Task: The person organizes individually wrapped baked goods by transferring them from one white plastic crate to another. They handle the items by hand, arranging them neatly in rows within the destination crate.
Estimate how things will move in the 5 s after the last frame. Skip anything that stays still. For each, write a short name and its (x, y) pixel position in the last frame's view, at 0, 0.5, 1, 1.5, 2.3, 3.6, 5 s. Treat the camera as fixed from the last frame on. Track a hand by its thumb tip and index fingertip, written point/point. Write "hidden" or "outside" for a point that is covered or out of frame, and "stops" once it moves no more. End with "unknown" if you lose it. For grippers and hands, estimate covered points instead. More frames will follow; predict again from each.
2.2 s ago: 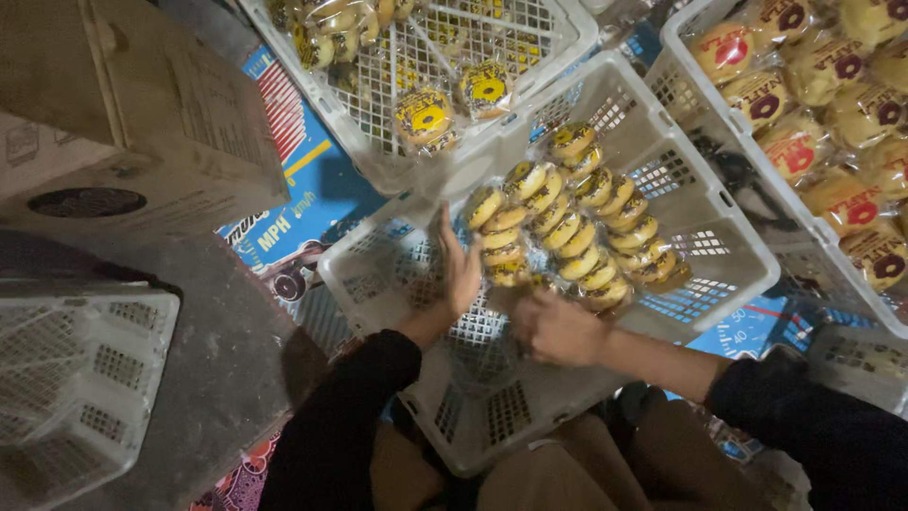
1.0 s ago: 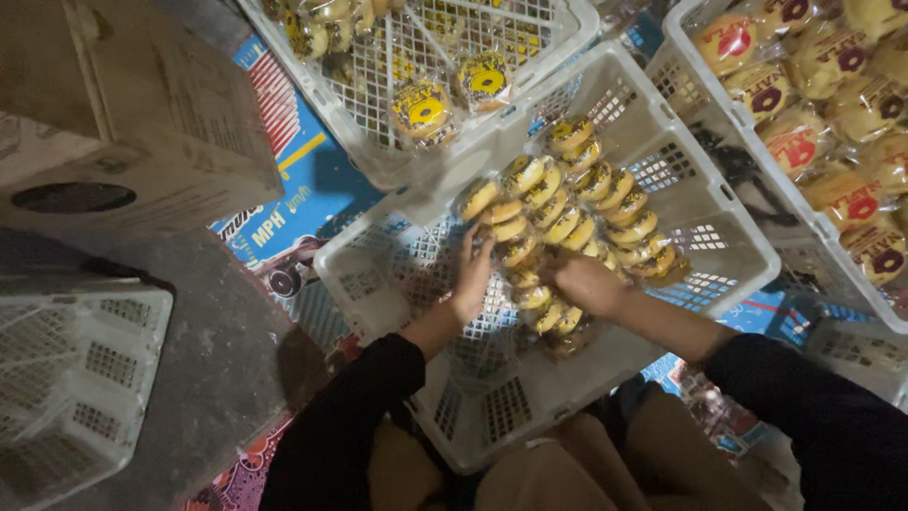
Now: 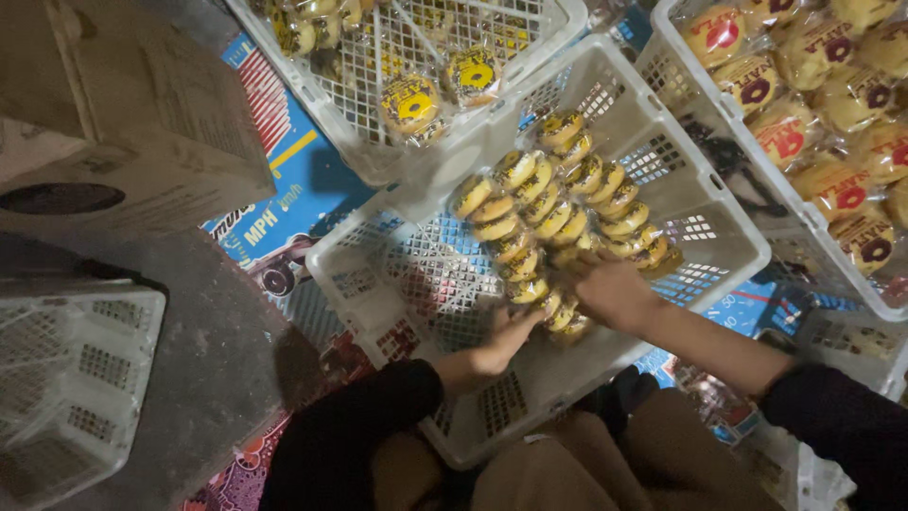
wrapped sprinkle donut with yellow label: (411, 105) (411, 105) (411, 105) (431, 105) (471, 309) (509, 314) (487, 276)
wrapped sprinkle donut with yellow label: (472, 74) (472, 74) (472, 74) (476, 72) (511, 346) (537, 316) hidden
row of wrapped sprinkle donuts: (519, 263) (521, 264) (521, 261) (514, 238) stops
left hand: (546, 315)/(535, 314) (533, 313)/(517, 296) (494, 219)/(488, 182) (456, 149)/(415, 56) (492, 335)/(481, 270) (526, 336)/(503, 284) outside
right hand: (583, 303)/(569, 280) (582, 310)/(566, 293) (519, 250)/(494, 228) (503, 84)/(512, 24) (512, 350)/(499, 337) (550, 334)/(535, 332) unknown

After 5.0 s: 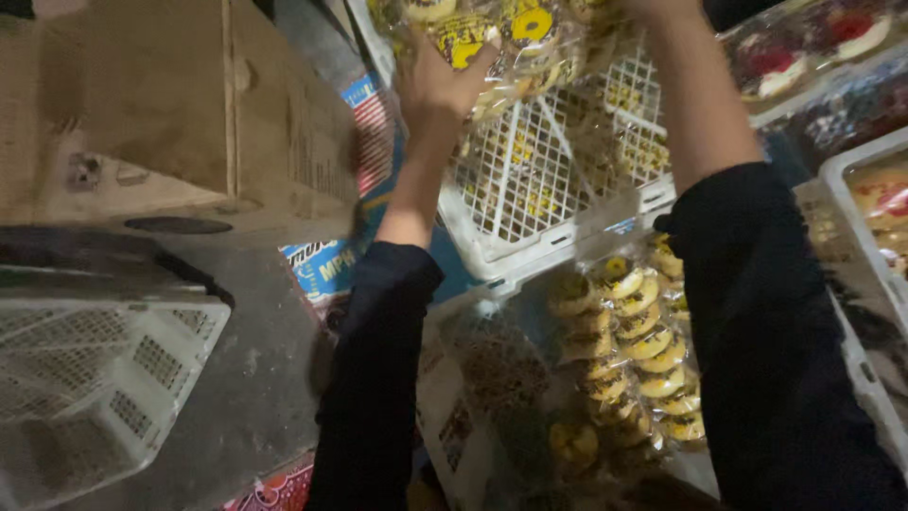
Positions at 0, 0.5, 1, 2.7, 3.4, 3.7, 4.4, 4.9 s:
bunch of wrapped sprinkle donuts: (463, 45) (457, 109) (525, 383) (551, 370) (546, 384) (546, 384) (550, 371) (543, 359)
bunch of wrapped sprinkle donuts: hidden hidden (559, 424) (565, 420) (565, 420) (565, 420) (567, 408) (562, 399)
wrapped sprinkle donuts with yellow label: hidden hidden hidden (517, 91) (517, 318) (526, 319) (525, 311) (525, 311)
left hand: (495, 49)/(419, 26) (475, 120)/(426, 86) (531, 349)/(527, 347) (560, 375)/(544, 334) (516, 342)/(487, 315) (528, 318)/(505, 295) (525, 331)/(534, 328) (473, 182)/(434, 146)

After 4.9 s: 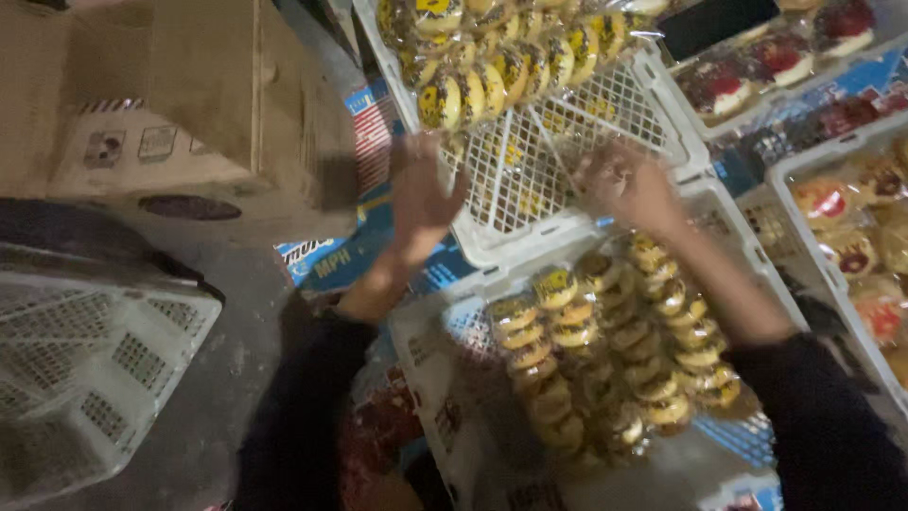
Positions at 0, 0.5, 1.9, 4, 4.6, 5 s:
stack of wrapped sprinkle donuts: (511, 78) (507, 57) (524, 67) (503, 428) (505, 405) (491, 403)
bunch of wrapped sprinkle donuts: hidden hidden hidden (555, 233) (466, 316) (467, 323)
left hand: (471, 175)/(436, 139) (516, 73)/(436, 25) (523, 84)/(453, 16) (500, 244)/(490, 237) (468, 378)/(493, 317) (465, 326)/(469, 300)
right hand: (590, 179)/(602, 166) (539, 46)/outside (610, 132)/(535, 80) (514, 439)/(495, 421) (556, 480)/(525, 468) (505, 414)/(495, 382)

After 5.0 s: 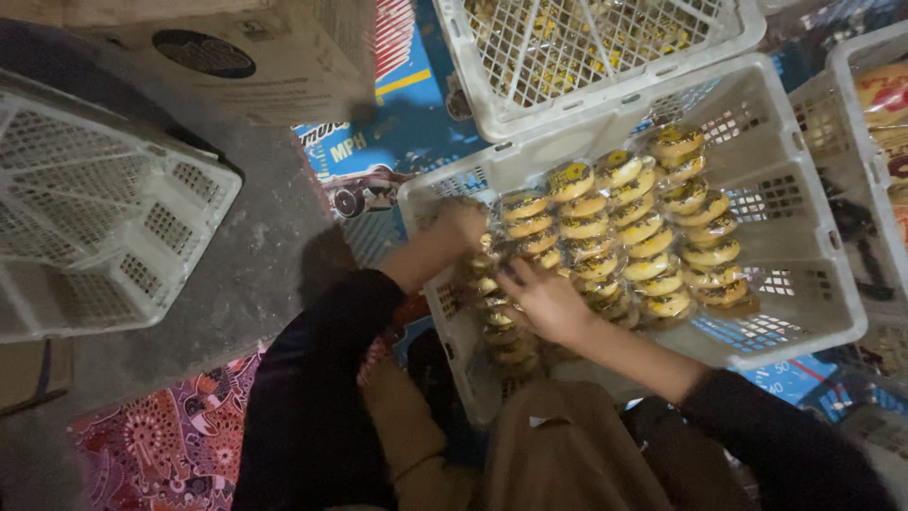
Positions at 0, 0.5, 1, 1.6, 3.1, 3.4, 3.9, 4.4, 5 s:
bunch of wrapped sprinkle donuts: (478, 244) (482, 239) (478, 257) (471, 225) stops
wrapped sprinkle donut with yellow label: hidden hidden hidden outside (495, 358) stops
wrapped sprinkle donuts with yellow label: hidden hidden hidden hidden outside outside (571, 82) (623, 308) (611, 338)
left hand: (477, 235)/(482, 210) (486, 260)/(497, 210) (494, 243)/(487, 208) outside outside outside (526, 96)/(537, 75) (598, 275)/(611, 245) (562, 355)/(582, 306)
right hand: (513, 309)/(505, 278) (524, 306)/(513, 290) (527, 277)/(522, 271) (637, 70)/(631, 63) (564, 262)/(574, 242) (577, 243)/(586, 226) (668, 129)/(612, 118) (632, 273)/(612, 265) (621, 324)/(600, 315)

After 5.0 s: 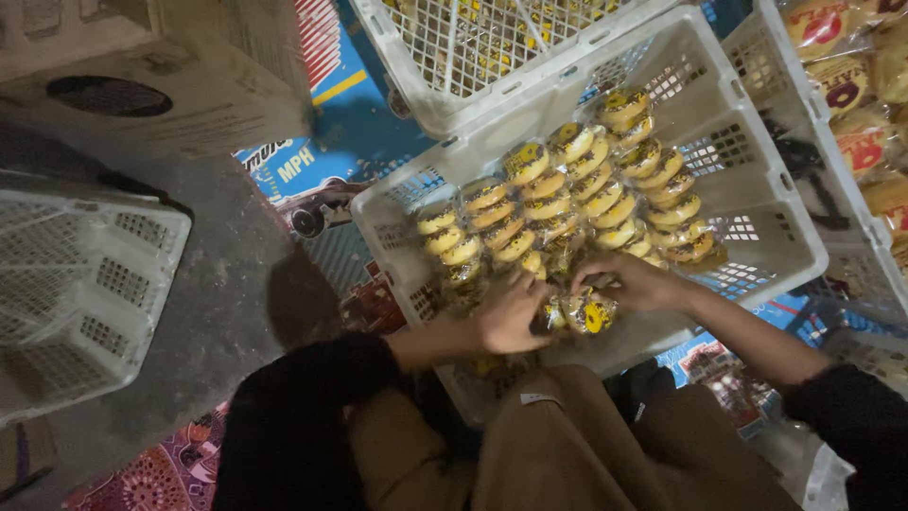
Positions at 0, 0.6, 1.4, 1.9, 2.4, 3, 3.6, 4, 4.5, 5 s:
wrapped sprinkle donuts with yellow label: (585, 312) (565, 305) (550, 291) (550, 291) (550, 291) (549, 310) (527, 299) (525, 314) stops
wrapped sprinkle donuts with yellow label: hidden hidden outside outside (620, 258) (598, 298) (586, 285) stops
pair of wrapped sprinkle donuts: hidden hidden hidden hidden hidden hidden hidden outside outside (574, 182)
left hand: (540, 338)/(551, 286) (500, 270)/(496, 247) outside outside (581, 253)/(587, 194) (546, 320)/(563, 282) (535, 323)/(560, 293) outside outside (559, 193)/(584, 150)
right hand: (592, 298)/(569, 293) (577, 319)/(557, 271) (585, 237)/(600, 210) (641, 190)/(641, 172) (637, 241)/(629, 196) (610, 280)/(597, 261) (609, 262)/(607, 234) (624, 183)/(632, 164) (625, 202)/(621, 192) (612, 123)/(544, 155)

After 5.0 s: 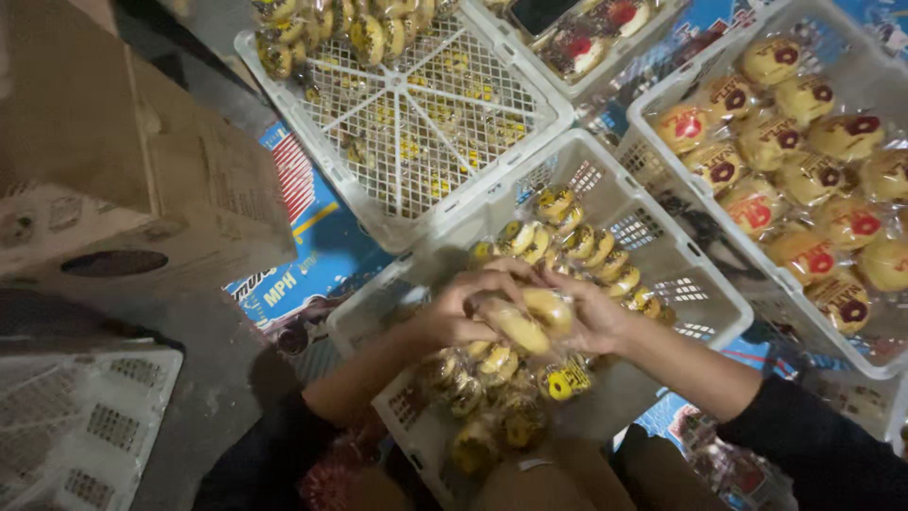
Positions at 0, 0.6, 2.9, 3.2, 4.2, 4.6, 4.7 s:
pair of wrapped sprinkle donuts: (528, 318) (567, 312) (603, 348) stops
wrapped sprinkle donuts with yellow label: hidden hidden (469, 26) (626, 268) (652, 287) stops
wrapped sprinkle donuts with yellow label: hidden hidden hidden (387, 28) (409, 3) outside (432, 3)
left hand: (513, 337)/(526, 300) (543, 317)/(528, 287) (460, 52)/(464, 37) (591, 269)/(642, 280) unknown
right hand: (551, 261)/(502, 288) (592, 276)/(588, 281) (657, 239)/(656, 239) (791, 192)/(749, 206) (652, 218)/(660, 187) stops

